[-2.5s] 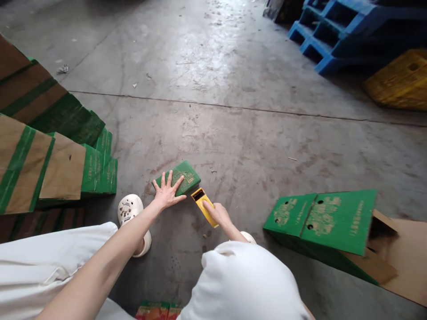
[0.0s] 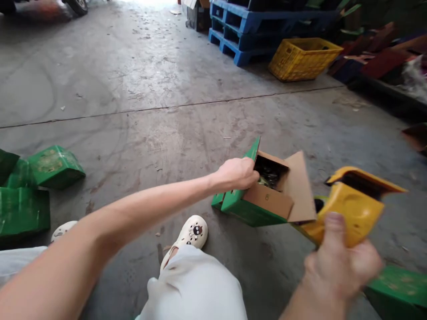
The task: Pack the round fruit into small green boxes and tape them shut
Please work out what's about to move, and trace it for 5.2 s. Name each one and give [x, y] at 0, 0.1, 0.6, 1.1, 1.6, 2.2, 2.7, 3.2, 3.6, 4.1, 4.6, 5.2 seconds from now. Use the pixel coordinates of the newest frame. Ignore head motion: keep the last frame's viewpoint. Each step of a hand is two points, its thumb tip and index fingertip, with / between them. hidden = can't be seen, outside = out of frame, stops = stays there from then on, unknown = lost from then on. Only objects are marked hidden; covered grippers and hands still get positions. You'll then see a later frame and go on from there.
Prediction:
yellow tape dispenser: [347, 209] [378, 205] [207, 170] [177, 178] [175, 184] [176, 185] [175, 185] [172, 177] [171, 178] [170, 179] [164, 176] [143, 190]
small green cardboard box: [264, 188] [269, 195] [155, 191] [143, 201] [148, 205] [146, 204] [149, 206] [146, 206] [141, 205] [145, 205] [144, 204] [138, 204]
left hand: [249, 173]/[246, 176] [245, 167]/[242, 172] [137, 179]/[152, 174] [130, 185]/[139, 182] [127, 198]/[125, 187] [119, 187]/[125, 193] [132, 204]/[129, 198] [128, 205]/[125, 198] [146, 216]/[142, 198] [147, 202]/[142, 188] [150, 220]/[147, 192] [140, 218]/[136, 197]
right hand: [331, 210]/[335, 210] [342, 209]/[355, 204] [197, 177]/[204, 179] [168, 190]/[179, 187] [163, 196]/[175, 191] [164, 196]/[178, 192] [167, 196]/[176, 194] [163, 190]/[173, 185] [164, 190]/[173, 186] [164, 190]/[174, 186] [159, 178]/[169, 185] [139, 192]/[149, 193]

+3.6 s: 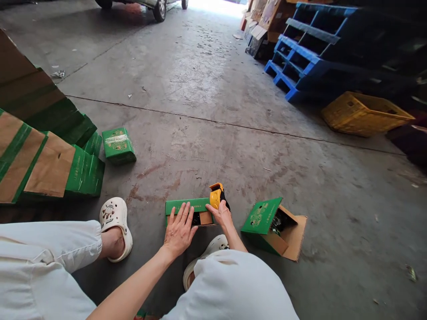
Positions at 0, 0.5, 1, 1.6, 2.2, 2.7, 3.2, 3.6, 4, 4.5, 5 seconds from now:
yellow tape dispenser: [217, 196] [216, 196] [221, 196] [201, 202] [189, 205] [185, 203] [185, 205] [191, 211] [188, 210] stops
small green cardboard box: [189, 213] [190, 214] [190, 213] [186, 211] [181, 213] [176, 212] [176, 212] [176, 212] [176, 212] [181, 211] [181, 212]
left hand: [195, 227]/[195, 209] [191, 211]/[190, 196] [189, 229]/[194, 201] [181, 224]/[184, 203] [176, 213]/[183, 206] [169, 189]/[176, 195] [176, 194]/[176, 198] [157, 186]/[158, 190] [154, 188]/[155, 192] [168, 196]/[165, 193] unknown
right hand: [208, 205]/[217, 204] [208, 205]/[216, 204] [219, 197]/[220, 204] [201, 205]/[202, 207] [189, 205]/[192, 207] [182, 201]/[188, 209] [182, 203]/[189, 211] [189, 208]/[196, 217] [186, 206]/[196, 214] stops

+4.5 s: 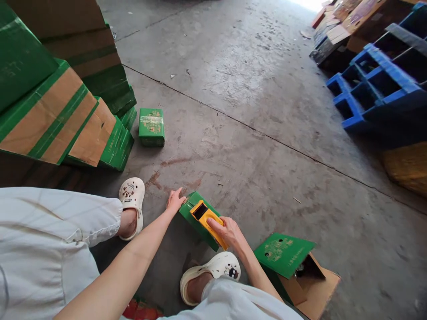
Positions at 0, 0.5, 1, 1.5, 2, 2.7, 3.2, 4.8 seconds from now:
yellow tape dispenser: [208, 222] [209, 224] [211, 227] [223, 240] [223, 241] [243, 262] [242, 265] hidden
small green cardboard box: [199, 220] [201, 222] [203, 225] [206, 226] [207, 225] [209, 227] [204, 224] [211, 229]
right hand: [208, 219]/[217, 231] [207, 219]/[216, 231] [211, 226]/[216, 235] [221, 237]/[228, 248] [220, 240]/[228, 250] [238, 256]/[248, 269] [237, 261]/[246, 274] unknown

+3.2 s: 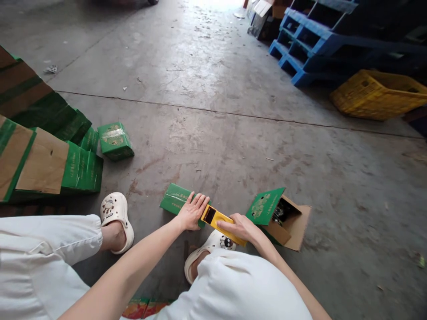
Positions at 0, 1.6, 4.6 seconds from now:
yellow tape dispenser: [222, 224] hidden [203, 219]
small green cardboard box: [182, 204] [180, 202] [172, 193]
left hand: [200, 226]/[209, 199] [186, 202]/[180, 190] [167, 201]/[164, 179]

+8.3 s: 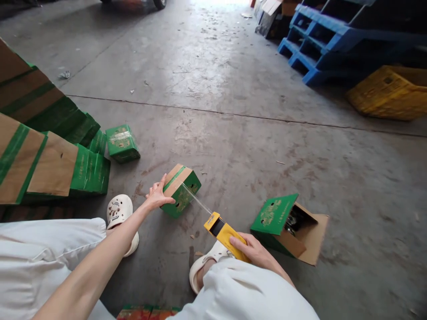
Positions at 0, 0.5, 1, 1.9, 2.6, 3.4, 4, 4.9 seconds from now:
yellow tape dispenser: hidden hidden [207, 214] [189, 192] [196, 190] [192, 187] [192, 188] [213, 179]
small green cardboard box: [179, 189] [176, 188] [173, 187] [168, 184] [164, 183] [154, 172] [144, 154] [110, 135]
left hand: [172, 200]/[164, 175] [168, 196]/[162, 175] [164, 189]/[160, 174] [167, 178]/[156, 168] [179, 187]/[167, 166] [166, 175]/[149, 159] [136, 144]/[121, 135] [153, 165]/[155, 166]

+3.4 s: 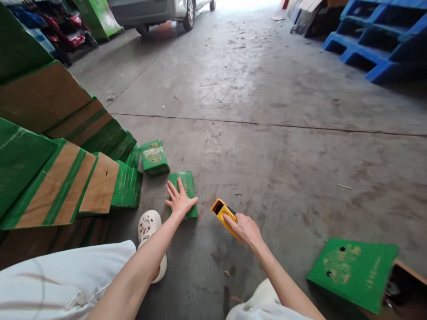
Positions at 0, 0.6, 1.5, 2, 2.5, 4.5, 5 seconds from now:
yellow tape dispenser: [225, 218] [226, 219] [253, 212] outside outside [253, 280] [280, 316]
small green cardboard box: [182, 195] [174, 175] [143, 155] stops
small green cardboard box: [367, 280] [367, 280] [367, 280] [367, 280] [385, 305] [204, 269] [204, 272]
left hand: [195, 199]/[178, 180] [168, 166]/[153, 156] [183, 189]/[184, 188] [227, 263]/[227, 257] [228, 268]/[228, 259] [195, 274]/[197, 258] [177, 262]/[180, 252]
right hand: [226, 216]/[233, 225] [227, 216]/[234, 225] [258, 211]/[256, 224] outside outside [237, 294]/[248, 282] outside/[264, 315]

